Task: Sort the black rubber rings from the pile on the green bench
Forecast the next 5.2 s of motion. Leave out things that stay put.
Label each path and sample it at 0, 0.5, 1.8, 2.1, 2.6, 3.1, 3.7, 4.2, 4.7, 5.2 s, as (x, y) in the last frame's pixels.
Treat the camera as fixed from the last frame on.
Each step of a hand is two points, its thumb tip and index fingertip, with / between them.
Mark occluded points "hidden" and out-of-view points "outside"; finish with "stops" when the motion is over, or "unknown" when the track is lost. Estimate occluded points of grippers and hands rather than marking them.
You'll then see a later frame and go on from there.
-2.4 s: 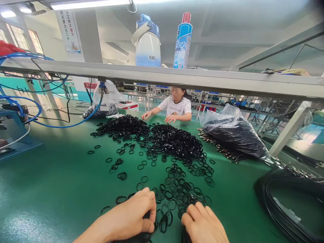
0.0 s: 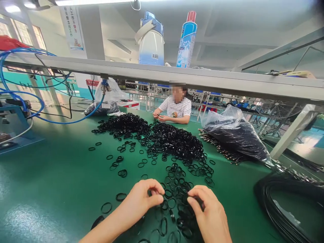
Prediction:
black rubber ring: hidden hidden (167, 208) (173, 213) (172, 217) hidden hidden hidden hidden hidden
tangled bunch of black rubber rings: hidden hidden hidden hidden hidden hidden (166, 219) (167, 204) (177, 208) (174, 213)
left hand: (161, 197)/(164, 195) (163, 192)/(167, 196) (165, 209)/(166, 212) (173, 208)/(171, 217) (173, 210)/(170, 215) (152, 211)/(155, 198) (173, 206)/(172, 215) (168, 189)/(165, 198) (171, 184)/(163, 199) (183, 212)/(179, 208)
right hand: (193, 196)/(189, 194) (160, 227)/(157, 230) unknown

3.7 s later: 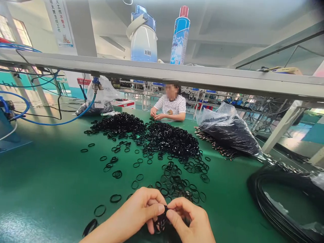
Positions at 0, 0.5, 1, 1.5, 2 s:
tangled bunch of black rubber rings: (161, 219) (162, 204) (172, 208) (169, 213) (180, 202)
black rubber ring: hidden hidden hidden (167, 218) (154, 194)
left hand: (167, 206)/(167, 215) (163, 188)/(160, 198) (165, 184)/(158, 199) (178, 211)/(175, 207) (160, 186)/(162, 194)
right hand: (167, 212)/(166, 211) (169, 209)/(168, 204) (172, 207)/(176, 206) (173, 210)/(174, 212) (178, 202)/(182, 203)

